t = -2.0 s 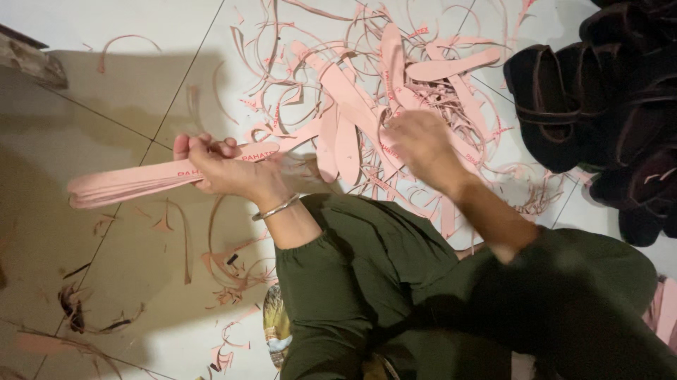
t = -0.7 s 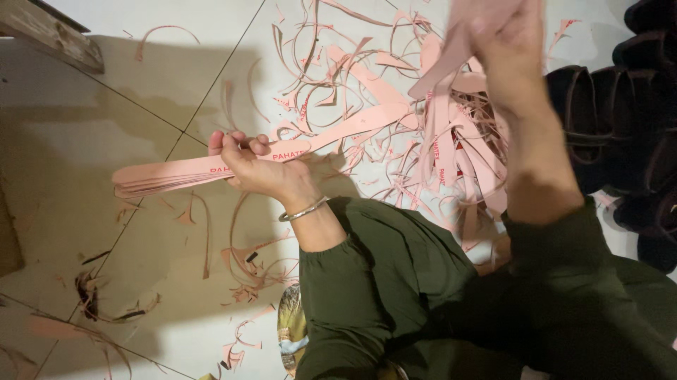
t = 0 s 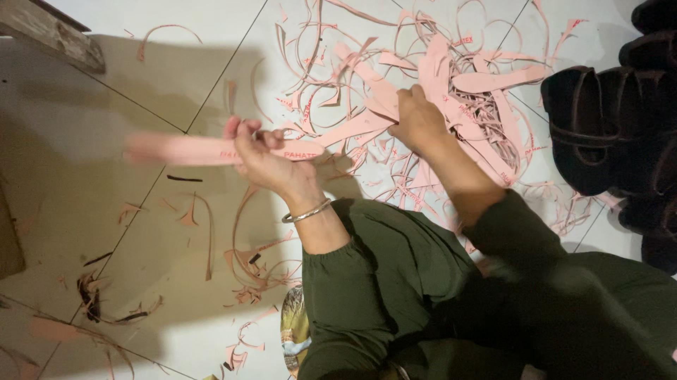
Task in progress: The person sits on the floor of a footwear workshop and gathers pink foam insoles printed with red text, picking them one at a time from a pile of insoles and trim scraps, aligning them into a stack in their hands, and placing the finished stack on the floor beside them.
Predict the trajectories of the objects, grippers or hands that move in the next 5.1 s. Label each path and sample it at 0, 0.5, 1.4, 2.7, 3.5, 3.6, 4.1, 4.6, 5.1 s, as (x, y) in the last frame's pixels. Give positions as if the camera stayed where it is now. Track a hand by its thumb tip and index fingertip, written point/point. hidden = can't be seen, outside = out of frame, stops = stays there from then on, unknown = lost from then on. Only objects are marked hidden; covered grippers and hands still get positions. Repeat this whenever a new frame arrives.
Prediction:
stack of pink insoles: (224, 152) (306, 96) (438, 125) (445, 157) (395, 121) (402, 128) (421, 135) (433, 136) (431, 134)
bunch of loose pink insoles: (418, 100) (428, 65) (523, 110) (629, 140) (455, 157) (476, 151) (464, 157) (484, 150) (490, 142)
left hand: (242, 126)/(235, 119) (291, 86)/(339, 84) (437, 130)/(444, 119) (428, 147)/(450, 140) (409, 123)/(406, 108) (414, 127)/(413, 110) (421, 136)/(438, 120) (437, 141)/(443, 125) (440, 144)/(439, 129)
right hand: (392, 127)/(403, 97) (445, 90)/(440, 85) (536, 145)/(521, 146) (614, 116)/(614, 111) (448, 171)/(460, 168) (455, 172)/(468, 159) (446, 178)/(455, 160) (457, 167)/(471, 151) (470, 155)/(474, 149)

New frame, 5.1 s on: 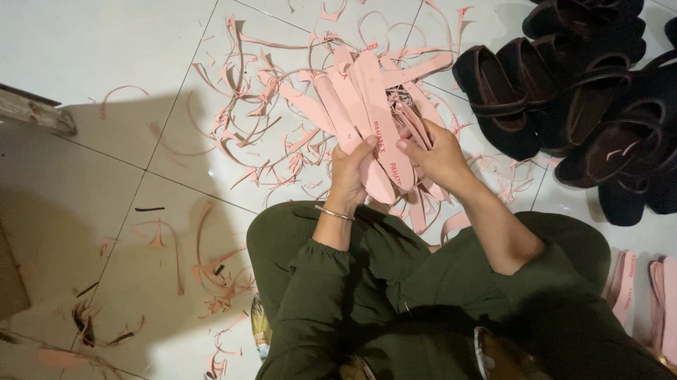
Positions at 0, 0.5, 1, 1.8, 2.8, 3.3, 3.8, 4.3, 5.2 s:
stack of pink insoles: (363, 132) (359, 125) (366, 134) (358, 140) (310, 140) (296, 132) (361, 135) (258, 138) (271, 134)
bunch of loose pink insoles: (416, 129) (393, 149) (417, 134) (411, 136) (395, 136) (428, 104) hidden hidden hidden
left hand: (371, 139)/(370, 126) (371, 141)/(371, 134) (373, 141)/(373, 128) (367, 142)/(369, 125) (312, 122)/(309, 120) (300, 124)/(281, 111) (377, 142)/(373, 129) (263, 125)/(255, 121) (277, 123)/(266, 116)
right hand: (400, 144)/(404, 138) (384, 165)/(394, 135) (399, 149)/(399, 142) (401, 148)/(399, 138) (408, 175)/(416, 132) (440, 115)/(421, 118) (383, 157)/(379, 139) (394, 133)/(401, 121) (371, 104)/(378, 98)

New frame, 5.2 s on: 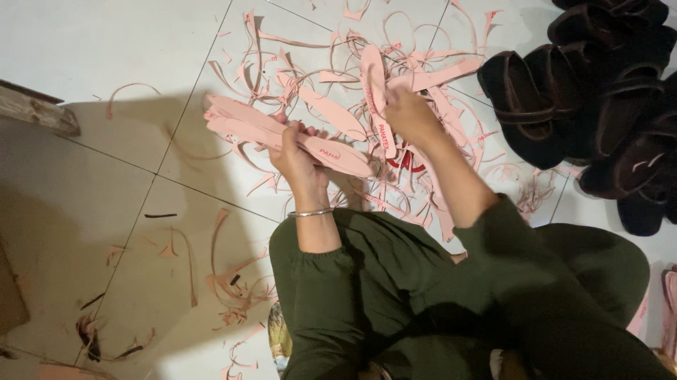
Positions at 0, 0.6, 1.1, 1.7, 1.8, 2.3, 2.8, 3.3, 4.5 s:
stack of pink insoles: (288, 137) (294, 137) (295, 137) (295, 137) (295, 137) (296, 138) (321, 136) (399, 162) (288, 227)
bunch of loose pink insoles: (381, 100) (426, 76) (426, 86) (441, 49) (442, 35) (414, 79) (535, 61) hidden hidden
thick pile of pink insoles: hidden hidden hidden hidden hidden hidden hidden outside (654, 304)
left hand: (295, 126)/(283, 118) (300, 126)/(285, 116) (301, 128)/(289, 117) (300, 128)/(289, 117) (302, 129)/(292, 117) (302, 129)/(291, 117) (328, 124)/(320, 111) (419, 171)/(415, 156) (289, 214)/(273, 196)
right hand: (387, 107)/(394, 100) (430, 89)/(412, 53) (428, 123)/(448, 110) (453, 82)/(441, 87) (453, 77)/(449, 69) (416, 103)/(425, 82) (498, 108)/(506, 72) (418, 189)/(422, 157) (626, 302)/(666, 297)

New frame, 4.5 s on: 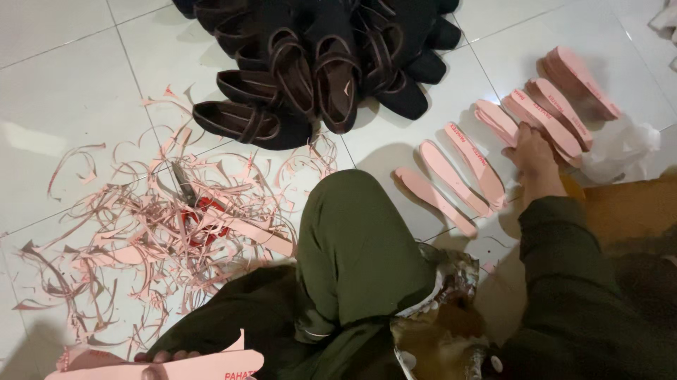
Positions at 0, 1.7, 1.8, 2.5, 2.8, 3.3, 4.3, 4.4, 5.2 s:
stack of pink insoles: (159, 366) hidden (151, 371) outside outside outside outside outside outside
thin pile of pink insoles: (434, 201) (434, 201) (434, 201) (434, 201) (434, 201) (433, 195) (456, 191) stops
thin pile of pink insoles: (454, 177) (454, 177) (454, 177) (455, 170) (465, 163) (469, 165) (462, 161) stops
small pile of printed pink insoles: (476, 164) (476, 164) (471, 162) (488, 152) stops
right hand: (496, 148)/(514, 119) (489, 145)/(509, 120) (467, 163)/(485, 139) (449, 182)/(456, 159) (455, 176)/(469, 147) (439, 202)/(441, 181) (470, 181)/(477, 165) stops

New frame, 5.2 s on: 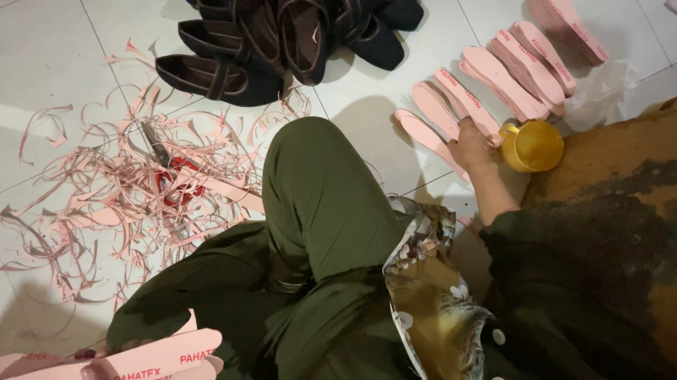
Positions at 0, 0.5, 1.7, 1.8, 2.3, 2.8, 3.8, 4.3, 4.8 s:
stack of pink insoles: (116, 361) (120, 367) (267, 238) (268, 241) (252, 248) (250, 266) (260, 252) (288, 230) (221, 262)
thin pile of pink insoles: (442, 115) (441, 112) (435, 133) stops
left hand: (106, 344)/(110, 328) (118, 345)/(118, 329) (273, 230)/(265, 222) (273, 231)/(264, 222) (249, 241)/(250, 229) (266, 254)/(246, 226) (282, 259)/(256, 234) (322, 257)/(299, 236) (259, 244)/(249, 237)
right hand: (450, 137)/(459, 119) (451, 133)/(454, 103) (313, 264)/(290, 232) (321, 254)/(299, 234) (331, 247)/(318, 238) (319, 234)/(303, 229) (243, 220)/(236, 213) (285, 176)/(280, 168) (295, 286)/(233, 248)

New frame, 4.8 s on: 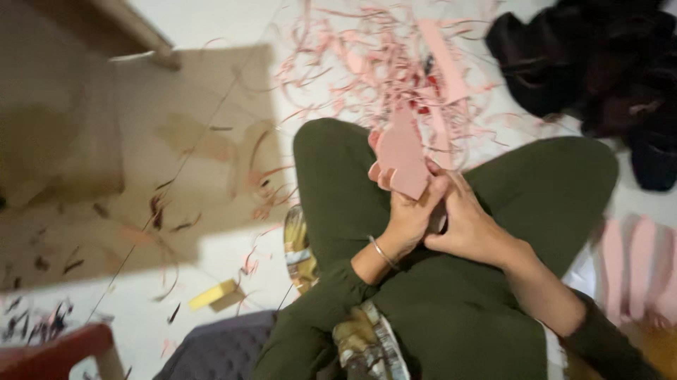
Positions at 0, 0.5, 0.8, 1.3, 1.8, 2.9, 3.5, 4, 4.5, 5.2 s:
stack of pink insoles: (405, 164) (374, 163) (352, 191) (353, 190) (375, 192) (447, 188) (442, 186) (429, 185) (421, 183) (445, 186)
left hand: (441, 182)/(436, 171) (409, 186)/(370, 152) (366, 178)/(335, 165) (355, 180)/(327, 174) (379, 175)/(367, 159) (412, 175)/(410, 165) (351, 156)/(345, 147) (356, 174)/(356, 164) (380, 179)/(381, 168) (420, 156)/(400, 107)
right hand: (427, 233)/(432, 164) (410, 224)/(396, 184) (385, 228)/(374, 181) (376, 207)/(363, 181) (380, 211)/(374, 177) (451, 180)/(446, 172) (445, 179)/(440, 166) (429, 186)/(424, 156) (424, 184)/(419, 153) (448, 189)/(441, 151)

